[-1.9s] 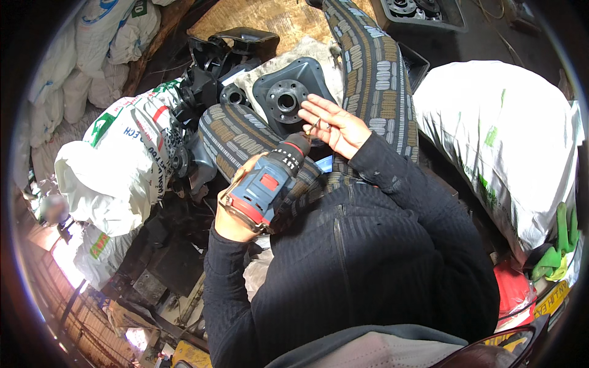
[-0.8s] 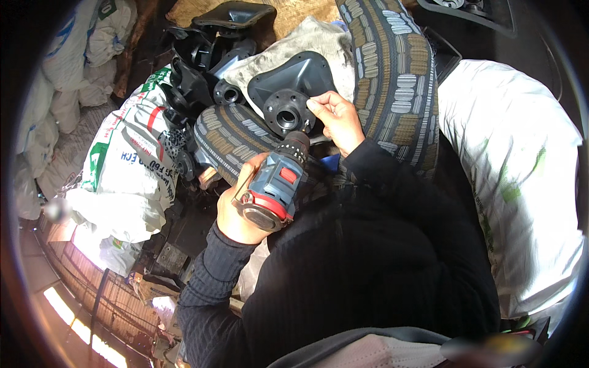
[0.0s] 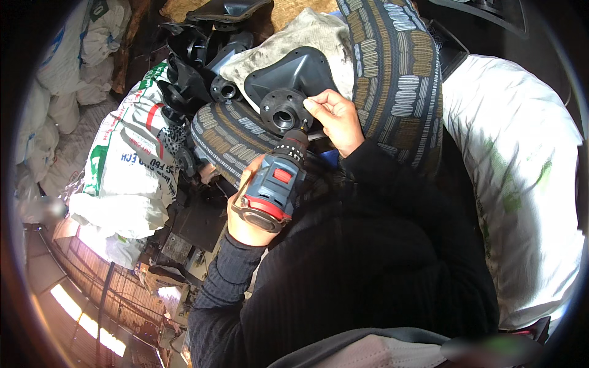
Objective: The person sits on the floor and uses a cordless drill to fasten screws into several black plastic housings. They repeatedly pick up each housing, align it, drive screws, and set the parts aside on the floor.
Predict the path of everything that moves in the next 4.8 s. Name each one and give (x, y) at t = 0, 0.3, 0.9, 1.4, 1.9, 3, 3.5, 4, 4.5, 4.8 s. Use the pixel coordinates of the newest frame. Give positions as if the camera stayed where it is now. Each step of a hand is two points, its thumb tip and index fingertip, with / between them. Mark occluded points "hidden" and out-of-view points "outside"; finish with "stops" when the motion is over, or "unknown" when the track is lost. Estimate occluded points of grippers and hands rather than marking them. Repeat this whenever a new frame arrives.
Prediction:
blue and red cordless drill: (274, 184) (266, 172) (285, 186) (282, 187) (283, 187) (247, 153) (252, 156) (286, 188) (292, 188) (292, 188)
black plastic horn housing with flange: (288, 93) (288, 90) (288, 97) (288, 97) (288, 97) (289, 85) (292, 84) (275, 49) outside outside
left hand: (279, 190)/(277, 161) (280, 191)/(276, 165) (293, 223)/(289, 204) (284, 219)/(271, 195) (283, 222)/(268, 188) (249, 171)/(251, 142) (258, 172)/(261, 140) (281, 222)/(261, 189) (128, 207)/(122, 204) (133, 165)/(132, 165)
right hand: (307, 102)/(307, 104) (307, 98)/(305, 98) (334, 132)/(322, 103) (328, 120)/(320, 97) (320, 115)/(311, 93) (298, 106)/(306, 101) (302, 108)/(310, 102) (318, 31)/(309, 32) outside (286, 2)/outside

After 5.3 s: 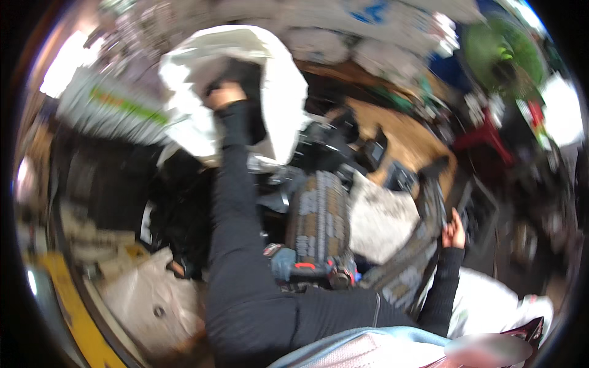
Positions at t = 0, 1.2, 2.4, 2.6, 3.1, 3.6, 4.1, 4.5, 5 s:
blue and red cordless drill: (315, 270) (315, 270) (330, 266) (325, 250) (348, 258) (346, 254) (339, 248) (334, 262) (344, 212)
small metal screws: hidden hidden hidden (403, 244) (402, 250) (396, 243) (395, 241) (385, 257) (397, 214)
left hand: (245, 100)/(237, 101) (352, 226)/(355, 208) (327, 276)/(348, 247) (340, 267)/(360, 233) (364, 277)/(379, 256) (367, 270)/(380, 259) (358, 263)/(378, 247) (356, 270)/(371, 258) (360, 233)/(372, 220)
right hand: (455, 216)/(451, 208) (463, 212)/(464, 212) (396, 227)/(397, 219) (410, 238)/(405, 225) (406, 242)/(411, 226) (406, 240)/(409, 225) (402, 240)/(396, 237) (389, 252)/(382, 253) (392, 226)/(385, 229)

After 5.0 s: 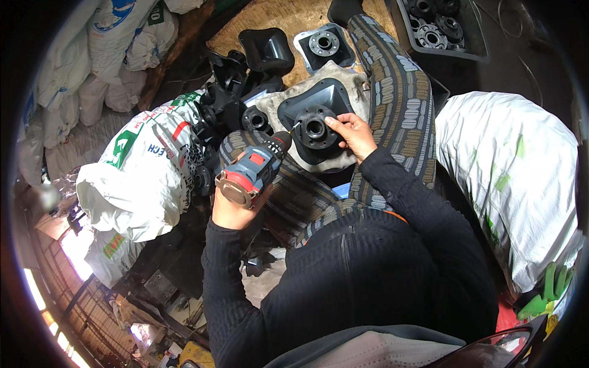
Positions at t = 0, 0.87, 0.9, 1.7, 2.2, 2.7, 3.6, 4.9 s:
blue and red cordless drill: (252, 169) (240, 151) (238, 152) (255, 147) (266, 146) (293, 210) (278, 212) (291, 245)
left hand: (267, 187)/(265, 167) (253, 175)/(246, 152) (251, 175)/(245, 153) (263, 173)/(260, 146) (269, 168)/(270, 142) (296, 221)/(303, 200) (288, 227)/(294, 216) (294, 244)/(291, 214)
right hand: (327, 120)/(334, 121) (317, 119)/(317, 124) (317, 119)/(317, 123) (322, 125)/(331, 131) (326, 125)/(334, 134) (359, 143)/(352, 116) (361, 177)/(342, 120) (361, 190)/(312, 152)

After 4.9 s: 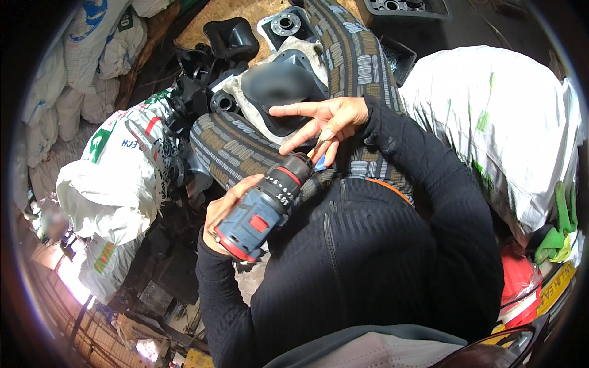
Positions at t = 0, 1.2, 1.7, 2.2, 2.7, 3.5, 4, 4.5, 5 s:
blue and red cordless drill: (262, 212) (241, 148) (249, 154) (246, 190) (267, 196) (267, 189) (243, 191) (247, 175) (251, 178)
small metal screws: hidden hidden hidden hidden hidden hidden (380, 43) (320, 111) (315, 117)
left hand: (266, 213)/(258, 178) (237, 168)/(240, 138) (257, 172)/(252, 142) (254, 206)/(241, 180) (271, 209)/(256, 180) (275, 205)/(259, 175) (256, 198)/(254, 189) (260, 186)/(258, 170) (266, 190)/(264, 169)
right hand: (328, 141)/(275, 115) (276, 80)/(281, 80) (277, 84)/(282, 83) (383, 36)/(380, 34) (382, 64)/(382, 65) (392, 59)/(390, 54) (387, 46)/(380, 39) (326, 104)/(319, 105) (319, 113)/(308, 114)

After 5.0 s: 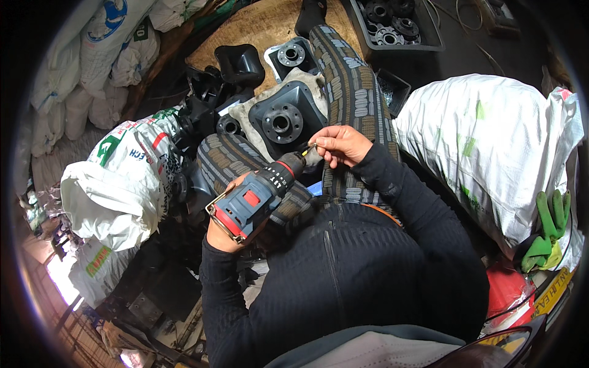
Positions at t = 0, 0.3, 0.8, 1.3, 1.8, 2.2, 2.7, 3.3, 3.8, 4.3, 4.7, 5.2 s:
blue and red cordless drill: (254, 198) (237, 189) (243, 136) (252, 129) (254, 126) (260, 181) (259, 188) (253, 181) (252, 172) (234, 185) (238, 193) (244, 205)
small metal screws: (315, 145) (306, 133) (296, 97) (295, 103) (297, 103) (311, 122) (306, 132) hidden hidden hidden hidden hidden
left hand: (266, 210)/(266, 190) (250, 203)/(249, 190) (248, 161)/(245, 137) (252, 152)/(255, 123) (252, 148)/(257, 126) (266, 192)/(270, 174) (265, 197)/(268, 180) (260, 197)/(262, 175) (259, 190)/(262, 171) (249, 207)/(247, 202) (244, 203)/(232, 185) (247, 215)/(237, 194)
right hand: (319, 142)/(308, 142) (320, 134)/(303, 126) (299, 101)/(292, 94) (297, 103)/(291, 93) (296, 102)/(292, 91) (316, 114)/(311, 111) (311, 125)/(306, 121) (316, 130)/(313, 124) (311, 118)/(304, 114) (303, 126)/(291, 126) (364, 69)/(362, 75) (372, 101)/(374, 99)

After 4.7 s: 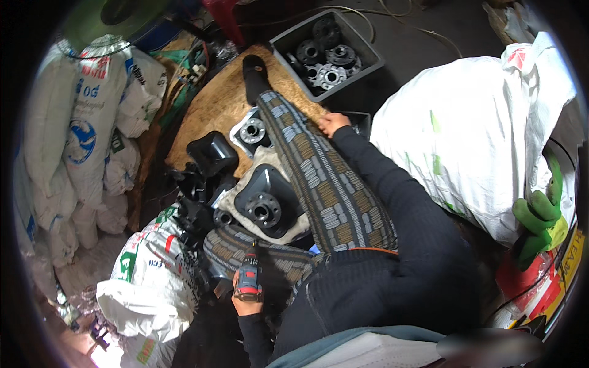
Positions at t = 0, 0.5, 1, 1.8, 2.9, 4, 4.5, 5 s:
blue and red cordless drill: (248, 277) (259, 288) (248, 285) (261, 281) (255, 260) (274, 268) (288, 279) (288, 279)
black plastic horn housing: (267, 201) (267, 201) (267, 201) (267, 201) (267, 201) (266, 200) (229, 135) (235, 146)
round black flange: (262, 212) (262, 212) (262, 212) (262, 212) (262, 212) (262, 207) (218, 135) hidden
left hand: (257, 282)/(242, 271) (264, 290)/(250, 276) (260, 288)/(250, 280) (269, 292)/(263, 280) (260, 270)/(255, 248) (279, 282)/(257, 259) (188, 309)/(172, 307) (152, 259)/(151, 258)
right hand: (318, 119)/(319, 123) (342, 139)/(343, 135) (344, 116)/(344, 115) (302, 227)/(289, 226) (259, 201)/(251, 184) (274, 202)/(273, 180) (227, 120)/(224, 114) (226, 157)/(226, 155)

